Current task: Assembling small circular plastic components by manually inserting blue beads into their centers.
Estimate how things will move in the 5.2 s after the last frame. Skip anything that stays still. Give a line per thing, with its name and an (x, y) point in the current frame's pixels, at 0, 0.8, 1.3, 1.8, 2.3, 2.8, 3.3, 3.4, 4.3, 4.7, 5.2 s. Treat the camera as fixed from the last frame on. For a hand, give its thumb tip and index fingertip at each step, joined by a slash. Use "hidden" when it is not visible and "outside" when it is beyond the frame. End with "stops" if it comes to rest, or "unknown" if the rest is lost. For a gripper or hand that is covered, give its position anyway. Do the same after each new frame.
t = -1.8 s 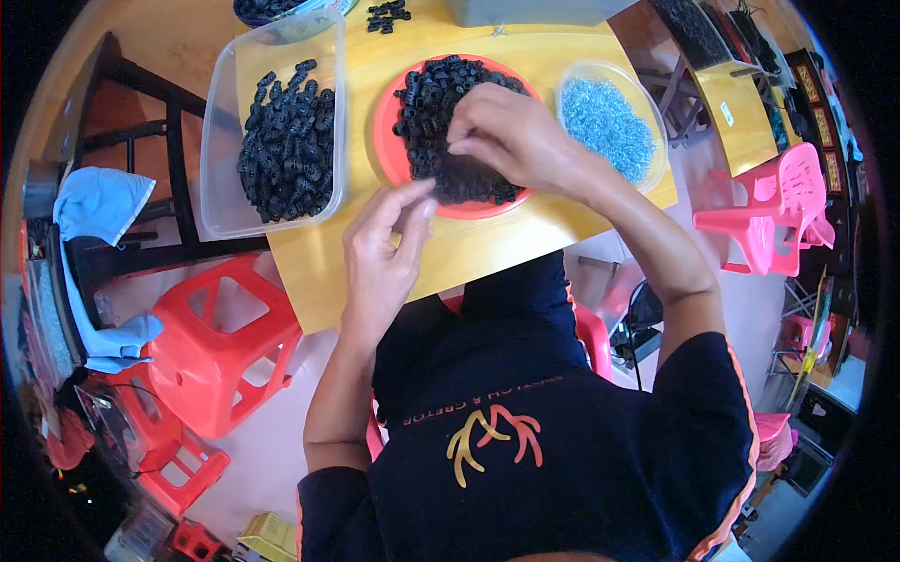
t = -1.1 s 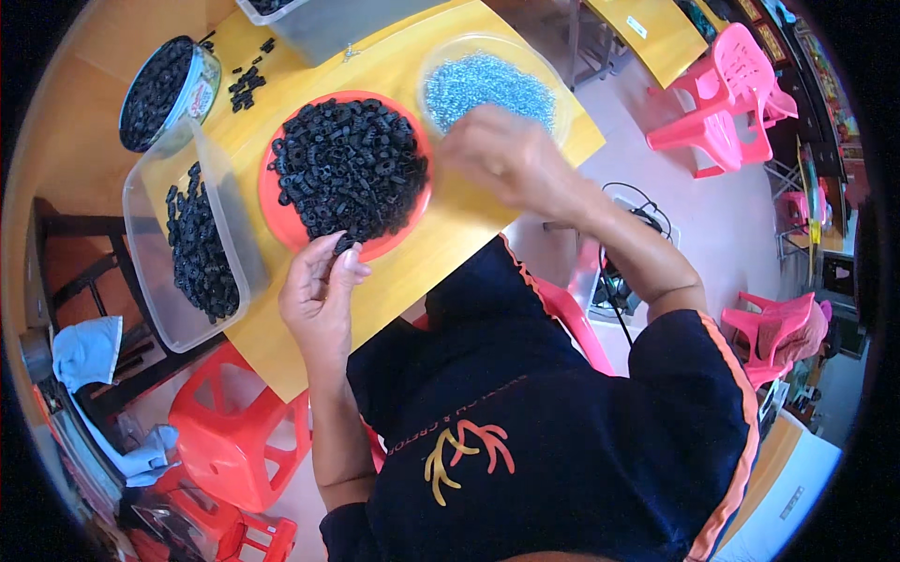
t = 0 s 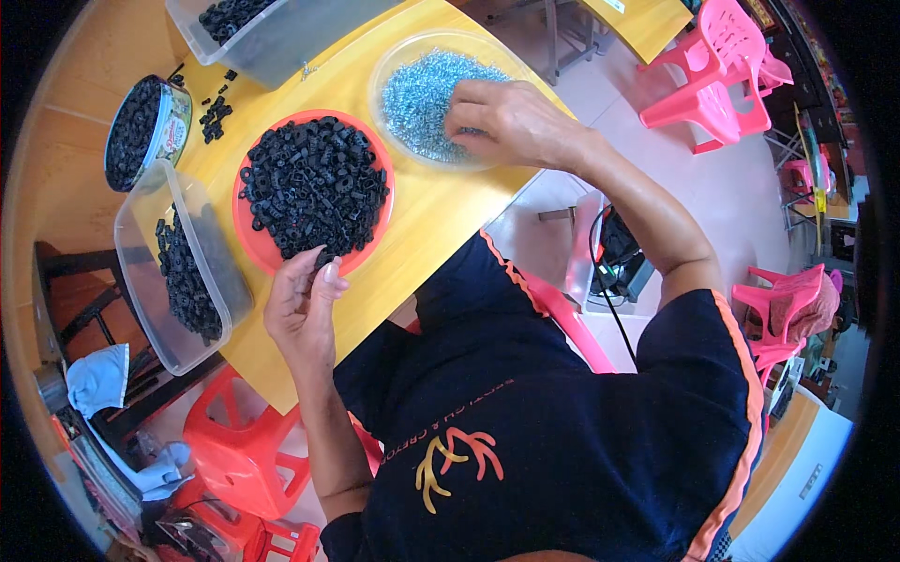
black oval plastic shell: (325, 259) (329, 256) (328, 256) (376, 229) (377, 227) (416, 107) (440, 84) (444, 81) (426, 78) stops
left hand: (329, 269)/(319, 250) (334, 266)/(324, 247) (331, 268)/(324, 250) (376, 245)/(372, 224) (379, 239)/(377, 220) (421, 119)/(415, 98) (448, 95)/(446, 77) (449, 93)/(447, 74) (439, 84)/(430, 65) (439, 88)/(429, 69) (437, 91)/(427, 71)
right hand: (467, 140)/(463, 131) (460, 146)/(442, 139) (462, 150)/(453, 138) (461, 110)/(443, 97) (462, 103)/(454, 92) (468, 102)/(451, 71) (462, 103)/(455, 64) (465, 98)/(457, 67) (461, 98)/(452, 88) (468, 88)/(453, 70) (464, 90)/(452, 93)

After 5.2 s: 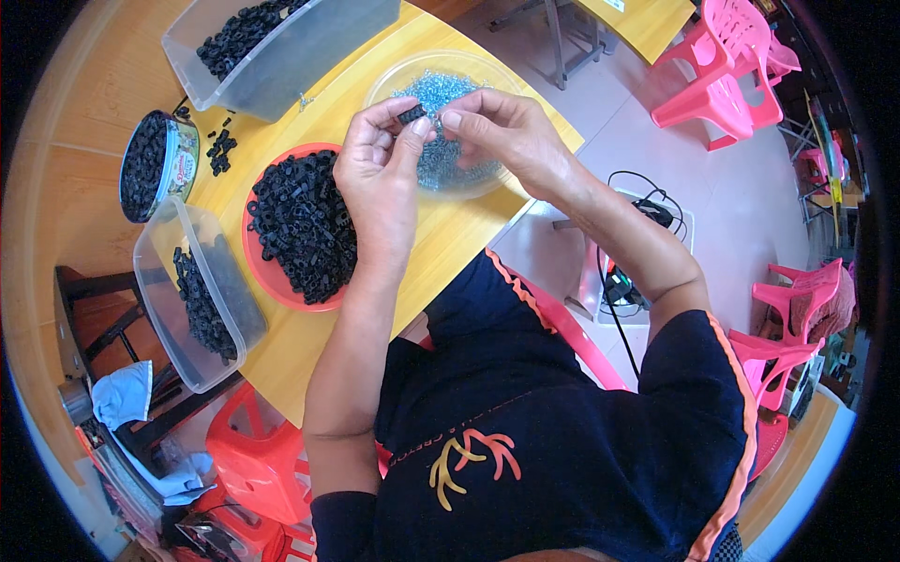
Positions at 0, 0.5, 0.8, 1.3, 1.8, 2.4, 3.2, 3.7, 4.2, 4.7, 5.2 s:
black oval plastic shell: (411, 114) (410, 114) (421, 115) (437, 133) (375, 237) (315, 296) (287, 292) (309, 291) (315, 289) stops
tiny blue spring-like bead: (437, 122) (440, 120) (445, 100) (451, 127) hidden hidden hidden hidden hidden hidden hidden
small black plastic insert: hidden hidden hidden hidden hidden hidden (259, 230) (313, 283) (315, 287) (315, 284) (318, 280)
left hand: (424, 121)/(412, 101) (426, 119)/(415, 100) (433, 121)/(423, 104) (438, 145)/(437, 124) (371, 252)/(380, 224) (315, 309)/(318, 283) (279, 304)/(287, 275) (301, 304)/(309, 276) (312, 302)/(315, 278) (314, 302)/(313, 275) (320, 299)/(318, 281)
right hand: (451, 118)/(442, 120) (452, 113)/(446, 110) (459, 99)/(453, 91) (459, 136)/(459, 127) (375, 224)/(372, 203) (228, 163)/(237, 146) (242, 210)/(255, 236) (308, 269)/(304, 270) (311, 281)/(312, 277) (316, 281)/(310, 270) (319, 275)/(315, 266)

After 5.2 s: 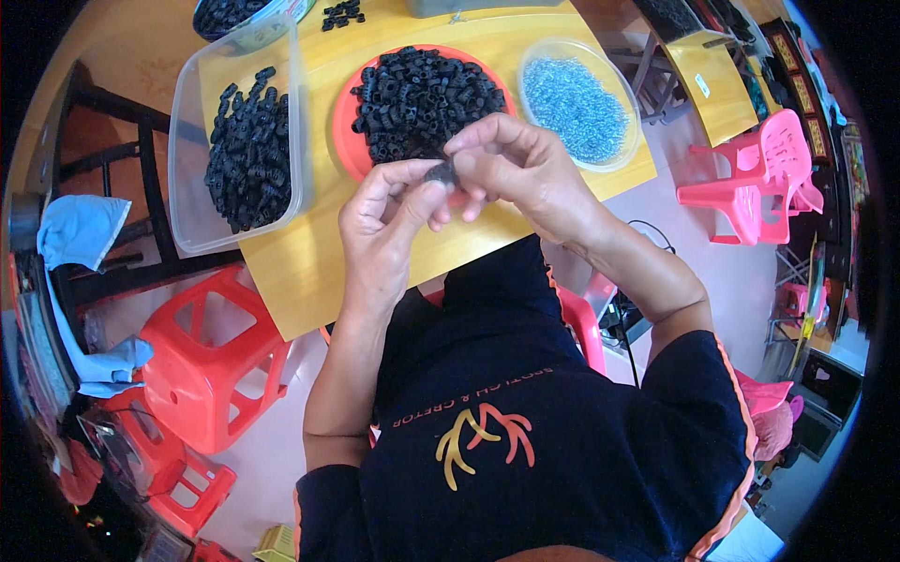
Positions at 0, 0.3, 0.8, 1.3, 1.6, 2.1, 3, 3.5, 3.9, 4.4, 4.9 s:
black oval plastic shell: (439, 173) (441, 179) (443, 189) (458, 193) (465, 197) (460, 203) (457, 192) (459, 197) (442, 186) (439, 185) (434, 168)
small black plastic insert: (451, 164) (452, 169) (456, 184) (472, 186) (476, 192) (469, 201) hidden hidden hidden hidden (449, 160)
left hand: (435, 187)/(438, 169) (438, 190)/(440, 172) (440, 201)/(442, 181) (451, 207)/(455, 189) (458, 208)/(463, 191) (453, 210)/(462, 200) (453, 203)/(449, 174) (464, 203)/(454, 173) (443, 196)/(439, 167) (441, 190)/(440, 163) (432, 181)/(429, 153)
right hand: (462, 159)/(452, 150) (464, 174)/(462, 163) (471, 196)/(486, 182) (491, 204)/(501, 188) (497, 205)/(509, 195) (481, 210)/(501, 220) (481, 155)/(460, 214) (483, 166)/(451, 190) (466, 146)/(454, 201) (470, 156)/(457, 201) (463, 152)/(456, 156)

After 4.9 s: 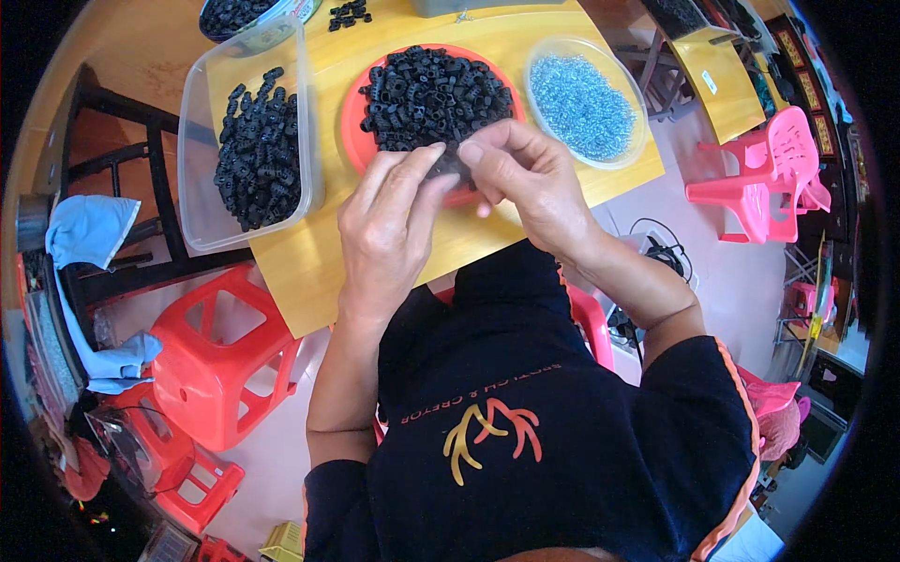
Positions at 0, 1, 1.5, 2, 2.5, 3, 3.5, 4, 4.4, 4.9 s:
black oval plastic shell: (443, 166) (440, 166) (447, 168) (447, 173) (451, 174) (453, 174) (456, 172) (457, 181) (469, 189) (469, 189)
left hand: (440, 179)/(437, 151) (438, 177)/(436, 145) (446, 181)/(445, 148) (449, 185)/(450, 152) (451, 188)/(449, 157) (451, 187)/(449, 157) (455, 184)/(453, 157) (455, 191)/(452, 163) (464, 198)/(465, 164) (466, 203)/(460, 167)
right hand: (471, 150)/(464, 154) (472, 157)/(456, 155) (475, 163)/(465, 157) (479, 167)/(465, 164) (478, 170)/(469, 166) (482, 169)/(473, 165) (481, 167)/(474, 166) (481, 169)/(461, 170) (501, 166)/(454, 183) (495, 167)/(461, 174)

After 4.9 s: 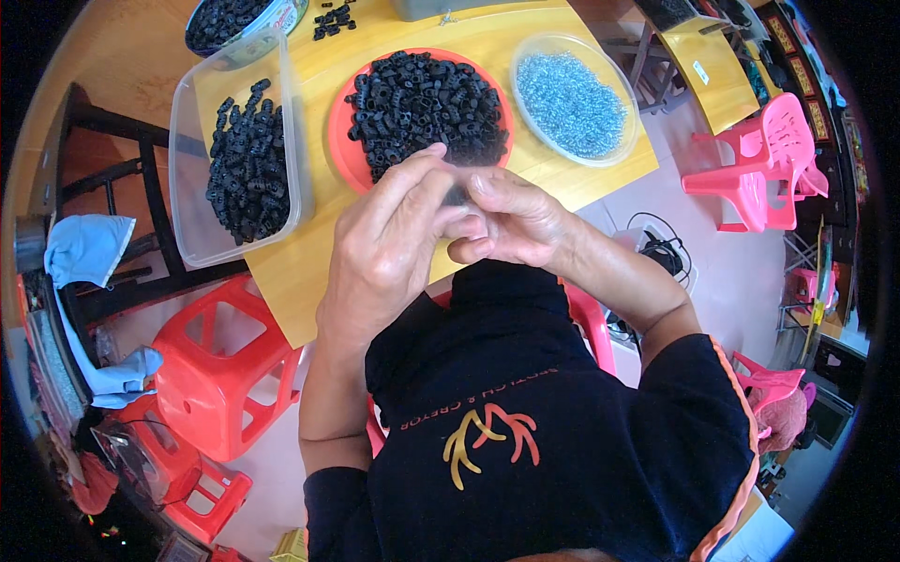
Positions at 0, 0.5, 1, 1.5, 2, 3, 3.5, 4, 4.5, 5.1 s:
black oval plastic shell: (456, 195) (459, 192) (450, 183) (438, 182) (432, 185) (431, 193) (444, 196) (442, 198) hidden hidden
left hand: (454, 209)/(445, 173) (456, 203)/(456, 173) (452, 191)/(446, 170) (448, 192)/(437, 173) (428, 193)/(431, 177) (427, 198)/(428, 182) (442, 206)/(440, 179) (447, 209)/(443, 174) (228, 193)/(201, 164) (385, 219)/(382, 197)
right hand: (480, 172)/(446, 180) (483, 159)/(450, 175) (469, 163)/(449, 159) (467, 168)/(453, 166) (464, 180)/(454, 174) (459, 187)/(437, 185) (467, 168)/(442, 200) (460, 177)/(435, 201) (462, 91)/(455, 85) (384, 136)/(372, 113)

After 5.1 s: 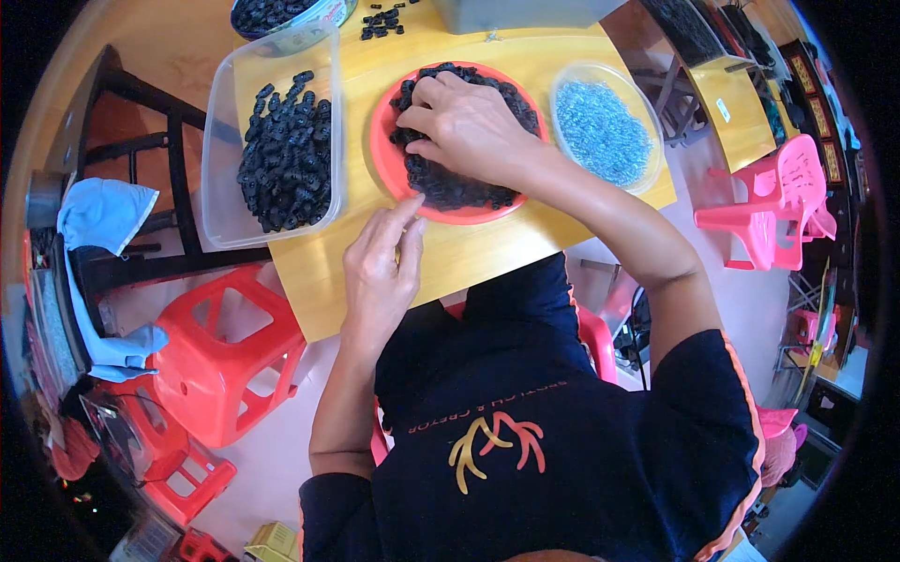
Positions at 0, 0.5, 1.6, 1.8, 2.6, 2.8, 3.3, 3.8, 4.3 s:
black oval plastic shell: hidden (422, 147) (470, 178) (469, 183) (473, 193) (478, 194) (529, 192) (511, 193) (488, 199)
tiny blue spring-like bead: hidden hidden hidden hidden hidden hidden (586, 163) (526, 189) (496, 193)
left hand: (417, 225)/(418, 202) (417, 182)/(413, 156) (465, 187)/(470, 161) (462, 192)/(465, 166) (469, 203)/(470, 177) (476, 203)/(477, 177) (524, 203)/(529, 184) (508, 204)/(513, 188) (481, 210)/(483, 191)
right hand: (423, 143)/(414, 120) (445, 157)/(442, 129) (643, 140)/(640, 130) (641, 158)/(638, 149) (590, 169)/(589, 159) (599, 158)/(602, 150) (596, 171)/(583, 158) (542, 193)/(531, 185) (507, 203)/(500, 191)

